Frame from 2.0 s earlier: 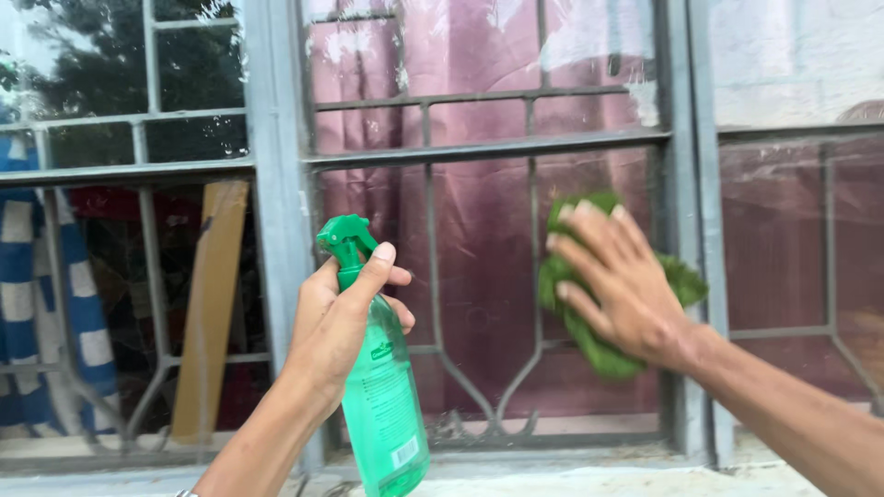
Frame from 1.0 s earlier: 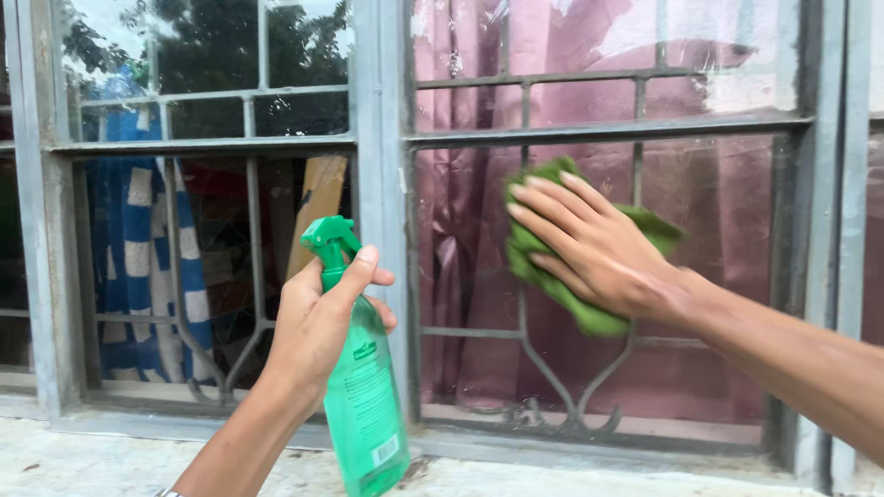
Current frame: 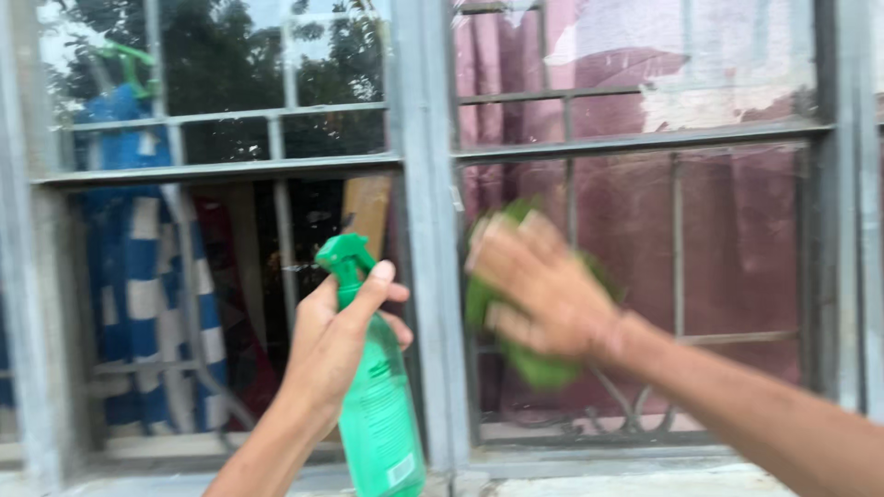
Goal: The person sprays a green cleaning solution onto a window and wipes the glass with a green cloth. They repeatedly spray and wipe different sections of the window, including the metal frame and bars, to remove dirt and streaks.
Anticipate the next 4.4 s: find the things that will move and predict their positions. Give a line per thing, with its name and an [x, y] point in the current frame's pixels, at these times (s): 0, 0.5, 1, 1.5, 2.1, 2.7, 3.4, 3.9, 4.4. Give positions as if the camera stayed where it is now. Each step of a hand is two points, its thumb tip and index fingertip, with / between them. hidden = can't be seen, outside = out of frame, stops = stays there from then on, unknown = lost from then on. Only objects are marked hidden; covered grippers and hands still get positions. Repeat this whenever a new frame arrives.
green spray bottle: [373, 380] [383, 371] [365, 364] [358, 365] [363, 374] [367, 369] [377, 377] [372, 383] [381, 385]
green cleaning cloth: [536, 294] [627, 255] [576, 374] [531, 249] [570, 400] [560, 232] [525, 264] [690, 264] [563, 363]
left hand: [384, 265]/[390, 286] [392, 256]/[396, 279] [375, 267]/[384, 286] [369, 262]/[379, 284] [368, 264]/[381, 295] [373, 262]/[384, 294] [385, 264]/[392, 288] [379, 282]/[382, 300] [384, 298]/[382, 290]
right hand: [496, 317]/[476, 258] [589, 272]/[565, 220] [559, 399]/[524, 340] [501, 257]/[498, 190] [541, 435]/[512, 378] [543, 257]/[520, 189] [490, 282]/[481, 214] [666, 272]/[644, 221] [529, 403]/[494, 335]

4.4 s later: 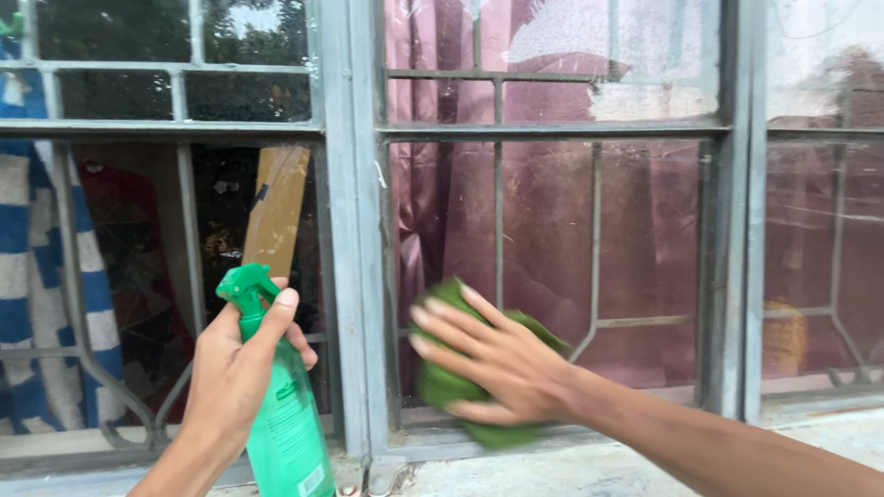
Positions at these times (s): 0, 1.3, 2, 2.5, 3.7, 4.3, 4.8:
green spray bottle: [282, 395] [48, 439] outside outside outside outside outside
green cleaning cloth: [483, 363] [393, 309] [229, 273] [140, 292] outside [140, 228] [154, 386]
left hand: [288, 296]/[290, 288] [80, 312]/[104, 323] outside outside outside outside outside
right hand: [448, 406]/[414, 335] [403, 322]/[355, 261] [225, 275]/[206, 198] [114, 308]/[96, 210] outside [115, 190]/[126, 119] [140, 403]/[125, 341]

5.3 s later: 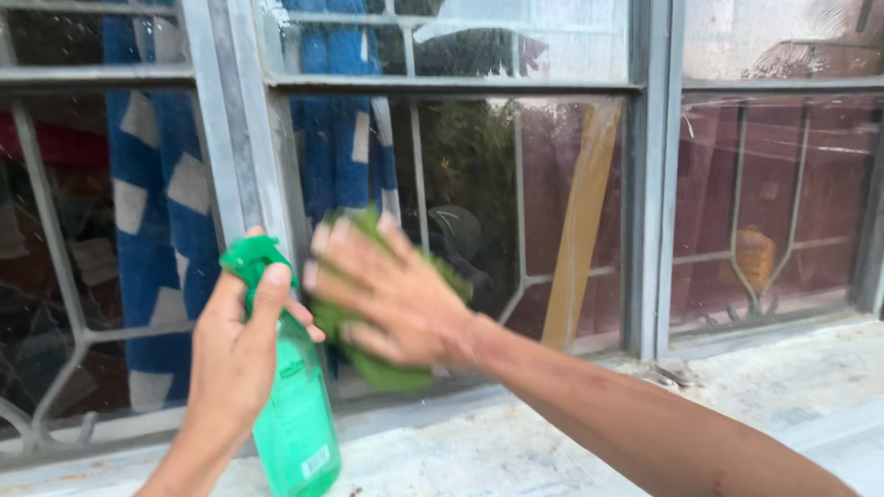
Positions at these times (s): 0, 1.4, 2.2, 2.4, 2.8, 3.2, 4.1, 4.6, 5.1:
green cleaning cloth: [384, 300] [409, 270] [580, 194] [578, 243] [587, 155] [556, 289] [422, 330] [384, 387] [566, 226]
left hand: [281, 272]/[272, 239] [279, 275]/[276, 244] [286, 271]/[275, 244] [285, 273]/[275, 245] [287, 271]/[272, 242] [278, 272]/[268, 243] [278, 275]/[267, 242] [275, 278]/[263, 246] [270, 280]/[272, 265]
right hand: [356, 332]/[321, 271] [394, 289]/[362, 229] [575, 204]/[553, 155] [566, 253]/[538, 211] [588, 159]/[567, 104] [559, 296]/[507, 284] [412, 370]/[362, 337] [377, 416]/[324, 408] [566, 228]/[533, 187]

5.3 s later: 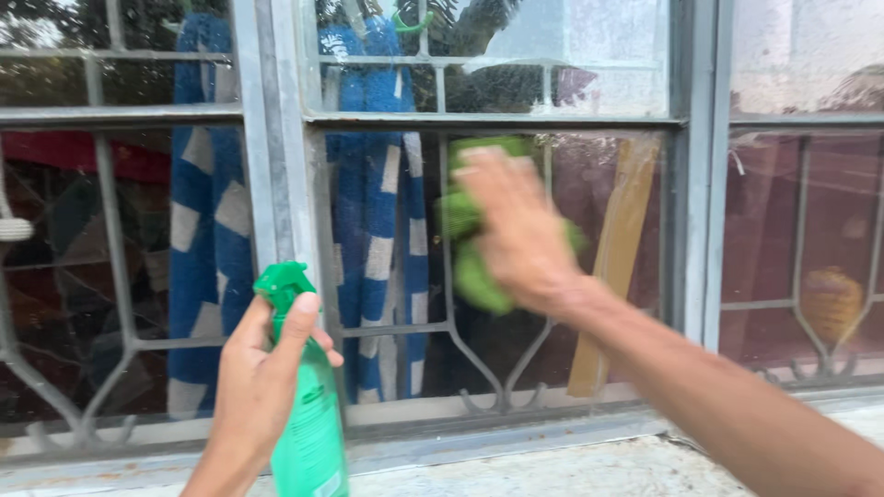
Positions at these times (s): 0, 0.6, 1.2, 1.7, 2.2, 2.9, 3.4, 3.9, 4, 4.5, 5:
green spray bottle: [304, 387] [260, 423] [247, 414] [288, 427] [307, 430] [426, 489] outside outside outside hidden hidden
green cleaning cloth: [500, 224] [541, 374] [412, 345] [358, 342] [360, 356] [739, 269] hidden hidden hidden hidden hidden
gray-framed window sash with tape strip: [497, 200] [497, 200] [497, 200] [467, 170] [452, 182] [587, 157] outside outside outside outside outside
left hand: [311, 298]/[319, 304] [264, 322]/[255, 313] [267, 311]/[279, 307] [304, 317]/[316, 314] [321, 322]/[341, 328] [477, 368]/[544, 381] outside unknown
right hand: [497, 233]/[466, 176] [540, 392]/[482, 372] [423, 304]/[429, 255] [365, 289]/[368, 257] [366, 297]/[364, 271] [806, 125]/[746, 98] unknown

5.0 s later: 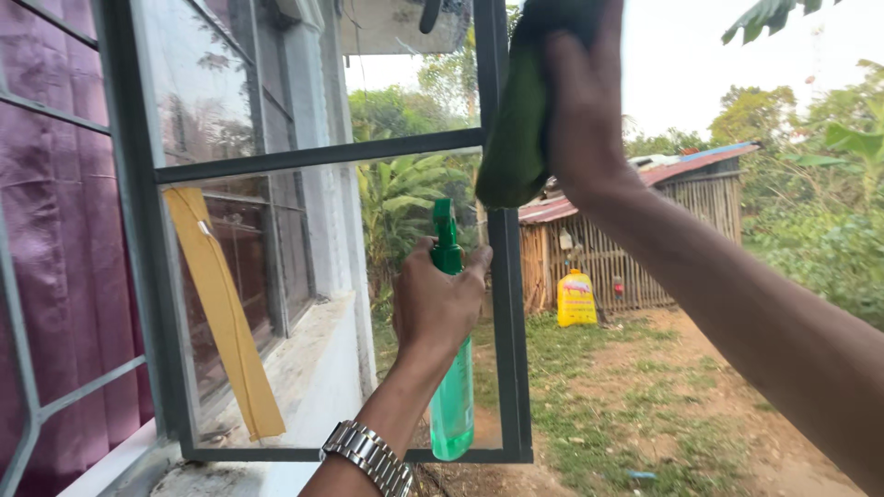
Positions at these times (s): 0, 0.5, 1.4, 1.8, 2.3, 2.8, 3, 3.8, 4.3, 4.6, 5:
green spray bottle: [452, 342] [308, 298] [257, 276] [216, 290] [189, 296] [180, 325] [187, 324] [154, 344] [133, 356] [166, 367] [220, 391]
green cleaning cloth: [532, 97] [453, 180] [410, 91] [372, 108] [234, 131] [326, 185] [433, 216] [253, 201] [277, 205] [369, 212] [431, 211]
gray-framed window sash with tape strip: [331, 221] [318, 213] [239, 197] [264, 210] [252, 203] stops
left hand: [489, 252]/[466, 270] [327, 202]/[316, 216] [279, 175]/[285, 206] [228, 188]/[238, 208] [191, 195]/[206, 216] [194, 222]/[203, 239] [198, 225]/[204, 236] [172, 247]/[175, 264] [152, 254]/[160, 266] [190, 260]/[202, 285] [257, 282]/[263, 306]
right hand: [555, 39]/outside [407, 217]/[396, 159] [384, 77]/[366, 41] [317, 128]/[297, 70] [167, 158]/[158, 91] [319, 215]/[270, 177] [415, 248]/[376, 212] [219, 254]/[173, 213] [250, 262]/[205, 225] [344, 278]/[297, 231] [413, 267]/[372, 227]

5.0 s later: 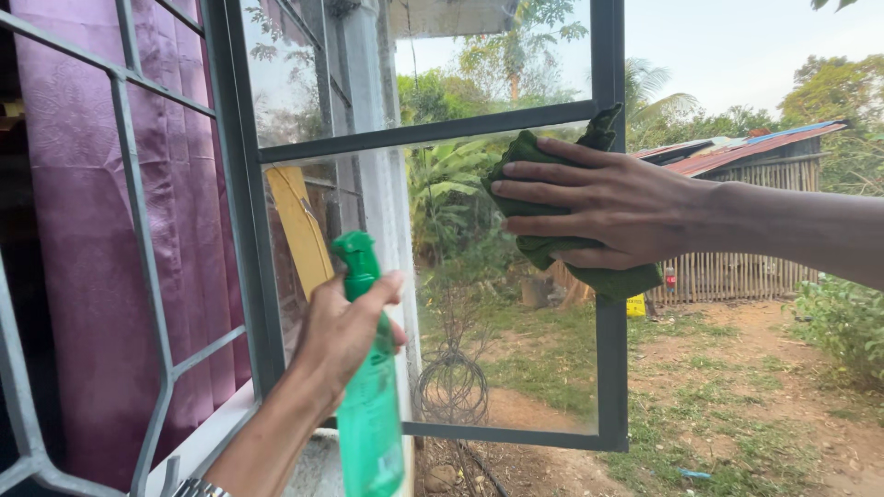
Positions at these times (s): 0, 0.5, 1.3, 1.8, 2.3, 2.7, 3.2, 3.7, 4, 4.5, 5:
green spray bottle: [369, 376] [319, 383] [251, 357] [258, 361] [263, 369] [213, 379] [224, 385] [250, 374] [264, 366] [256, 365] [253, 357]
green cleaning cloth: [573, 207] [574, 199] [337, 230] [529, 291] [491, 338] [346, 346] [374, 371] [526, 342] [473, 176] [489, 340] [383, 200]
left hand: [400, 273]/[396, 296] [345, 277]/[341, 300] [258, 259]/[255, 266] [275, 260]/[273, 265] [278, 266]/[275, 272] [226, 272]/[224, 277] [245, 283]/[246, 286] [276, 284]/[278, 292] [283, 279]/[286, 288] [274, 276]/[274, 283] [267, 263]/[267, 268]
right hand: [553, 261]/[507, 222] [545, 259]/[495, 213] [307, 276]/[268, 231] [515, 359]/[465, 328] [477, 405]/[431, 376] [332, 398]/[287, 372] [367, 427]/[328, 416] [520, 404]/[472, 382] [432, 221]/[390, 168] [495, 386]/[425, 366] [350, 230]/[316, 191]

